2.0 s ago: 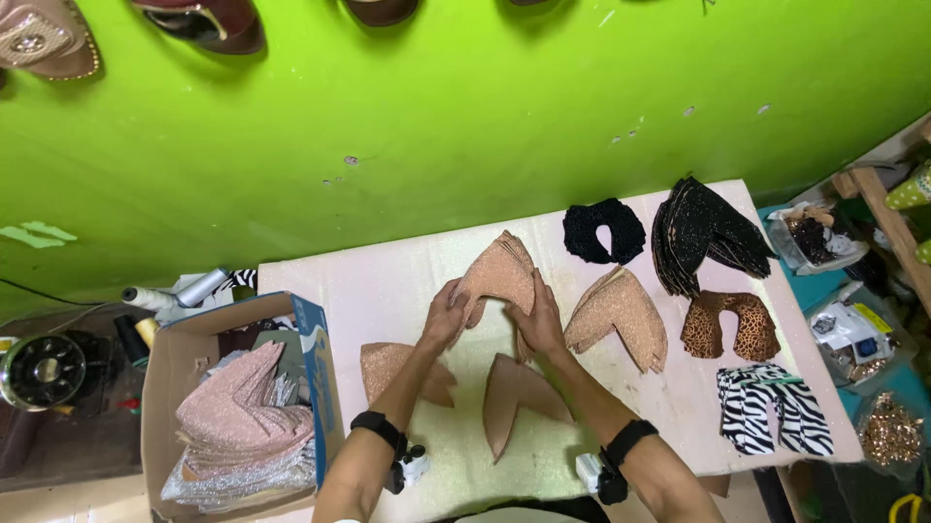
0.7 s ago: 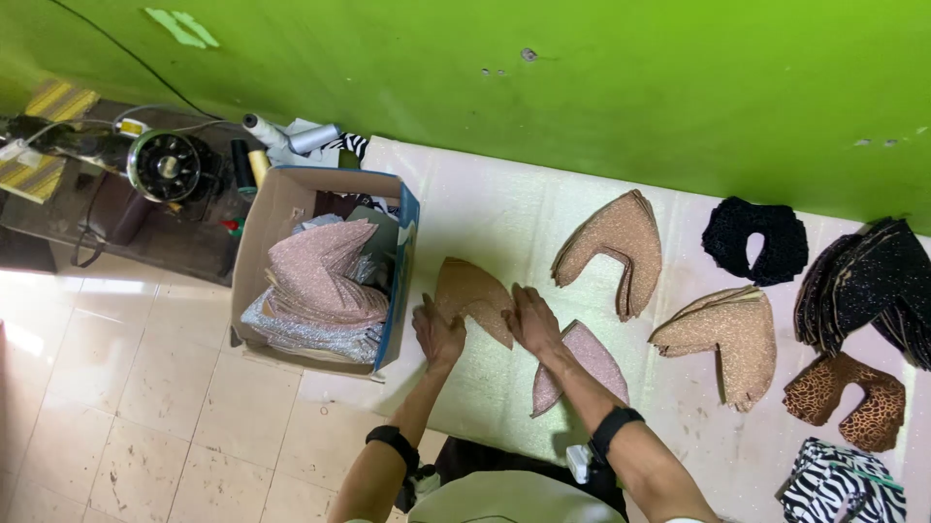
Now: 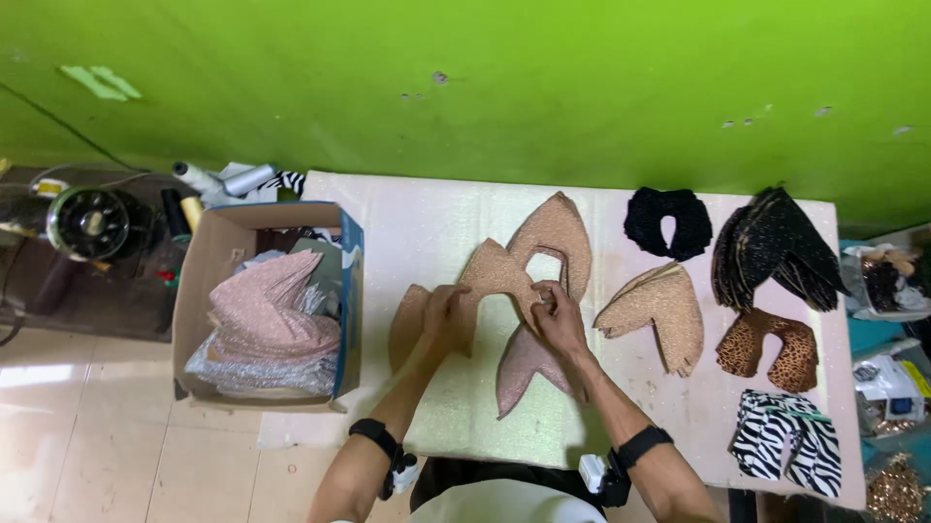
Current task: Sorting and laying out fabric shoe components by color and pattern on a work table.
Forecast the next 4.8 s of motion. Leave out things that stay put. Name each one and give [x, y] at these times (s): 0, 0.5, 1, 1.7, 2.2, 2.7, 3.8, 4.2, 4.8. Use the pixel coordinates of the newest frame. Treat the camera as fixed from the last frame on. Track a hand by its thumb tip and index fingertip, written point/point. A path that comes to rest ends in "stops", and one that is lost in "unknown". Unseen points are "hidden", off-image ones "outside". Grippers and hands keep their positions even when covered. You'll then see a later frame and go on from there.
tan glitter U-shaped upper: [495, 270] [558, 216] [546, 220] hidden hidden hidden hidden hidden hidden
tan glitter V-shaped upper: [412, 315] [412, 315] [412, 315] [416, 315] [473, 315] [640, 289] [656, 287] [660, 287] hidden
left hand: [457, 294]/[461, 283] [509, 241]/[521, 229] [496, 254]/[490, 240] [399, 363]/[376, 330] [438, 350]/[434, 336] [598, 305]/[594, 293] [634, 321]/[656, 268] [630, 330]/[624, 264] [407, 328]/[366, 299]
right hand: [536, 307]/[535, 289] [591, 262]/[591, 252] [572, 262]/[576, 250] [448, 340]/[457, 312] [503, 359]/[507, 352] [654, 346]/[666, 333] [670, 337]/[707, 289] [647, 331]/[693, 287] [435, 322]/[439, 294]

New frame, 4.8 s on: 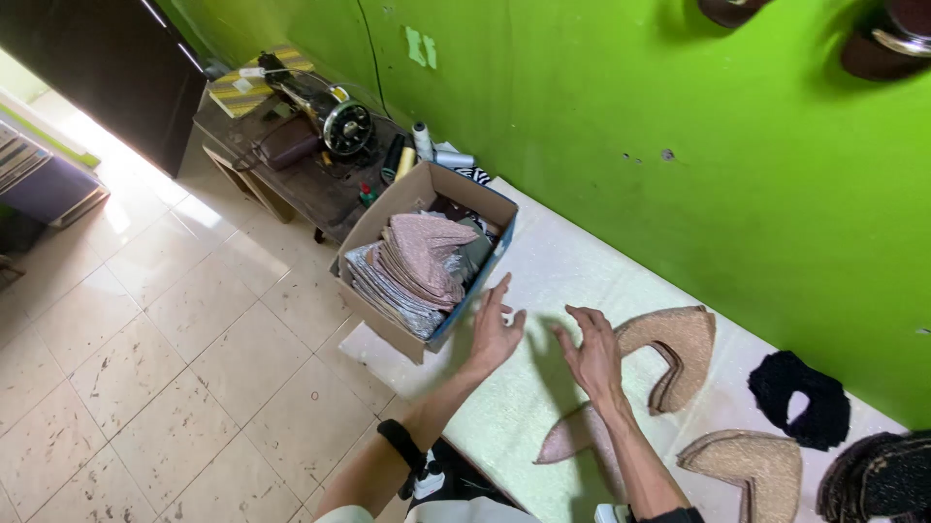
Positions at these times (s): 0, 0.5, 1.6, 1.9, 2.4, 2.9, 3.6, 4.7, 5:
stack of pink glitter uppers: [423, 250] [434, 222] [435, 224] [435, 226] [432, 188] [519, 266] [522, 379] [520, 357] [520, 357]
left hand: [526, 319]/[512, 276] [387, 253]/[379, 223] [410, 256]/[404, 241] [418, 258]/[412, 243] [417, 220]/[407, 200] [492, 259]/[501, 251] [504, 350]/[500, 351] [505, 388]/[485, 341] [507, 361]/[482, 338]
right hand: [557, 327]/[572, 310] [408, 281]/[424, 228] [418, 261]/[429, 231] [409, 281]/[425, 235] [417, 253]/[422, 207] [524, 276]/[573, 246] [605, 374]/[604, 367] [525, 408]/[551, 361] [533, 391]/[551, 363]

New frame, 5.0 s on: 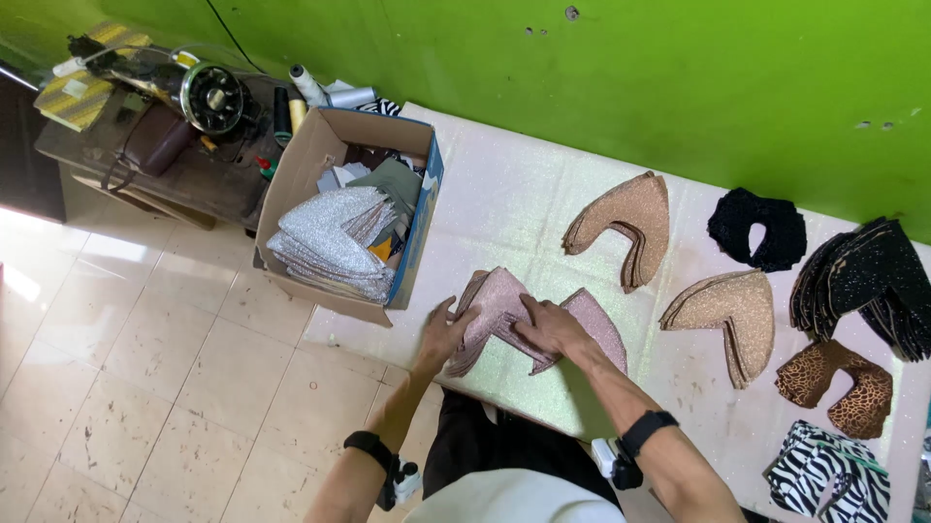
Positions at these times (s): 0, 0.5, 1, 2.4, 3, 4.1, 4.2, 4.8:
pink glitter V-shaped upper: [592, 321] [592, 321] [592, 321] [592, 321] [592, 321] [515, 271] [483, 289] hidden
stack of pink glitter uppers: [493, 301] [488, 300] [489, 298] [482, 299] [487, 311] [469, 301] [479, 297] [493, 292]
left hand: [480, 312]/[450, 297] [451, 304]/[446, 304] [443, 308]/[450, 317] [480, 337]/[440, 290] [480, 369]/[447, 308] [416, 298]/[443, 309] [414, 300]/[443, 311] [474, 303]/[474, 304]
right hand: [515, 330]/[524, 295] [511, 330]/[522, 293] [504, 322]/[520, 289] [506, 343]/[510, 291] [523, 359]/[514, 305] [548, 289]/[549, 277] [518, 294]/[520, 289] [520, 308]/[528, 316]

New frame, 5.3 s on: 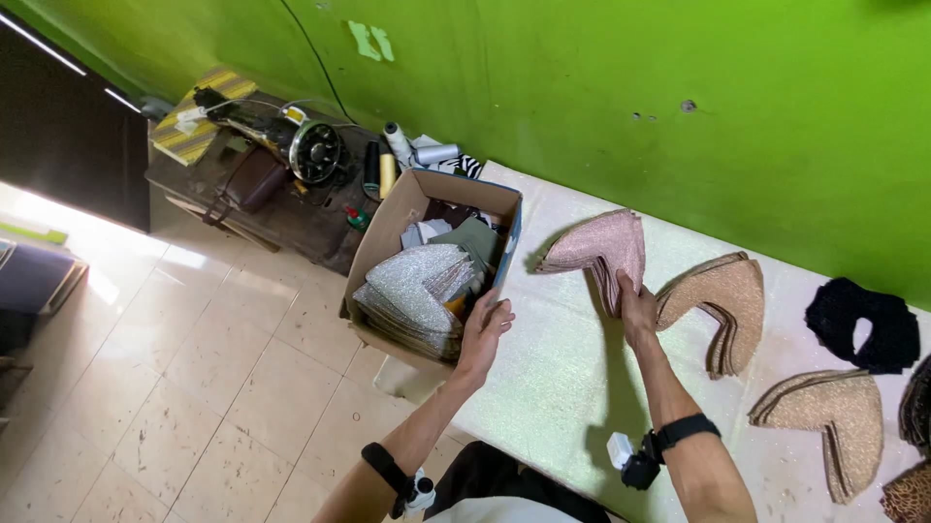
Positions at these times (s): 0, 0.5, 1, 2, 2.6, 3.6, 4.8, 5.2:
stack of silver glitter uppers: [410, 292] [410, 288] [409, 300] [411, 288] [555, 239] [601, 413] [591, 425] [590, 422]
silver glitter V-shaped upper: hidden hidden hidden hidden hidden hidden [611, 438] [723, 488]
left hand: [509, 306]/[497, 290] [416, 307]/[413, 292] [429, 316]/[430, 313] [419, 315]/[418, 310] [408, 312]/[391, 267] [571, 339]/[591, 371] [577, 473]/[566, 412] [582, 467]/[554, 406]
right hand: [618, 275]/[627, 280] [481, 257]/[483, 248] [424, 291]/[423, 254] [433, 303]/[429, 264] [570, 266]/[584, 255] [639, 448]/[626, 414] [616, 459]/[631, 454] [746, 499]/[742, 484]

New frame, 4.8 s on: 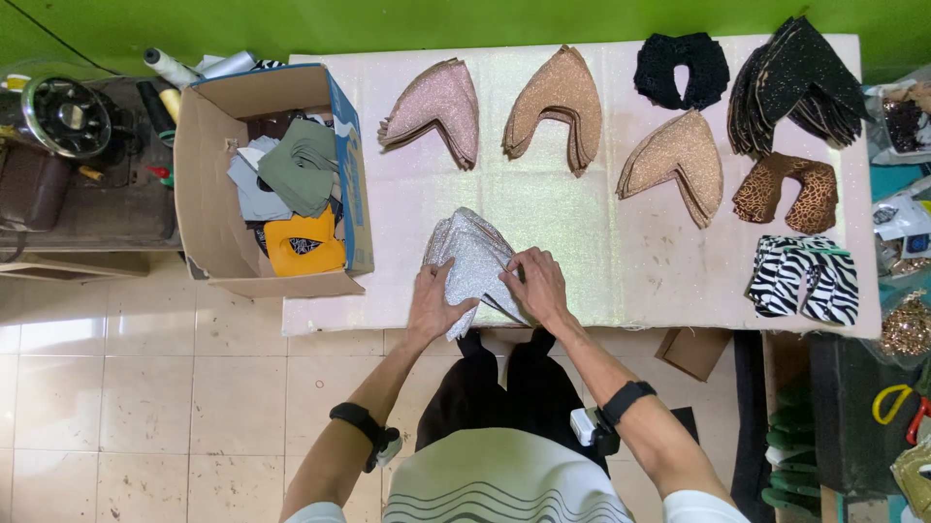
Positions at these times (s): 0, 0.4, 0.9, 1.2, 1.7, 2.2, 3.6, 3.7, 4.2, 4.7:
silver glitter V-shaped upper: [477, 254] [585, 250] [657, 258] [657, 258] [657, 258] hidden hidden hidden hidden hidden
silver glitter V-shaped upper: hidden hidden [499, 260] [545, 265] [578, 262] [639, 240] hidden hidden hidden hidden
silver glitter V-shaped upper: hidden hidden hidden hidden hidden [458, 246] [638, 233] stops
silver glitter V-shaped upper: hidden hidden hidden hidden hidden hidden [460, 251] [461, 247] [459, 249] [483, 259]
left hand: [477, 303]/[449, 259] [480, 297]/[437, 260] [499, 295]/[463, 263] [546, 297]/[515, 265] [548, 301]/[532, 292] [459, 294]/[423, 266] [453, 295]/[419, 268] [450, 289]/[424, 272] [445, 292]/[423, 270] [453, 302]/[452, 270]
right hand: [501, 275]/[513, 265] [612, 253]/[609, 244] [586, 276]/[582, 269] [573, 274]/[567, 272] [621, 266]/[611, 272] [625, 255]/[627, 240] [639, 254]/[647, 235] [609, 255]/[609, 241] [500, 265]/[503, 265] [527, 267]/[520, 258]

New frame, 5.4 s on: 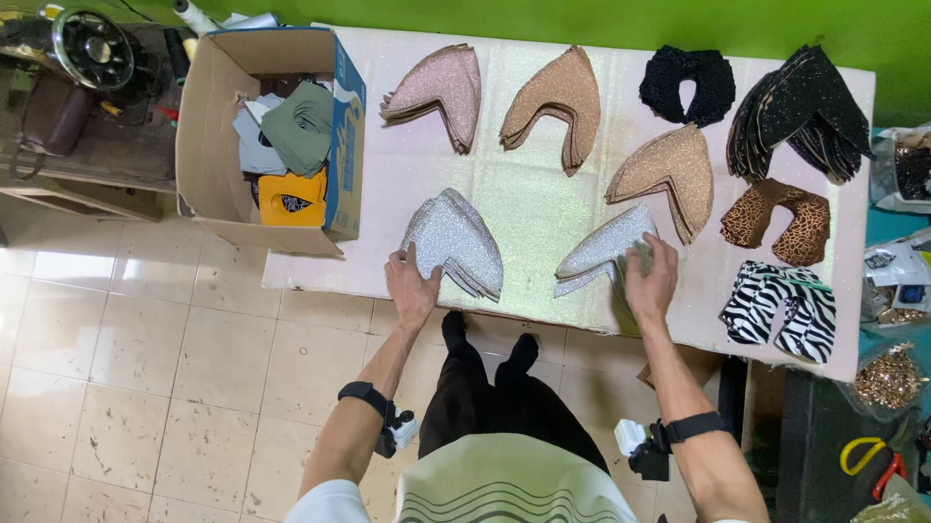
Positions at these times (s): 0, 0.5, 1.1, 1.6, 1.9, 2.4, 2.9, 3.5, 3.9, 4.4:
silver glitter V-shaped upper: hidden [451, 230] [446, 207] [448, 223] [447, 227] [443, 233] [587, 221] [618, 233] stops
left hand: [439, 268]/[413, 241] [431, 272]/[414, 244] [407, 234]/[405, 215] [415, 260]/[414, 245] [408, 260]/[408, 246] [401, 259]/[403, 249] [422, 267]/[410, 246] [425, 273]/[409, 243] [423, 273]/[408, 241] [405, 255]/[404, 247]
right hand: [633, 251]/[650, 235] [495, 272]/[503, 255] [482, 244]/[489, 238] [479, 262]/[496, 242] [475, 258]/[494, 239] [472, 262]/[487, 249] [620, 254]/[624, 232] [512, 259]/[512, 254] [476, 267]/[486, 255] [481, 256]/[493, 246]

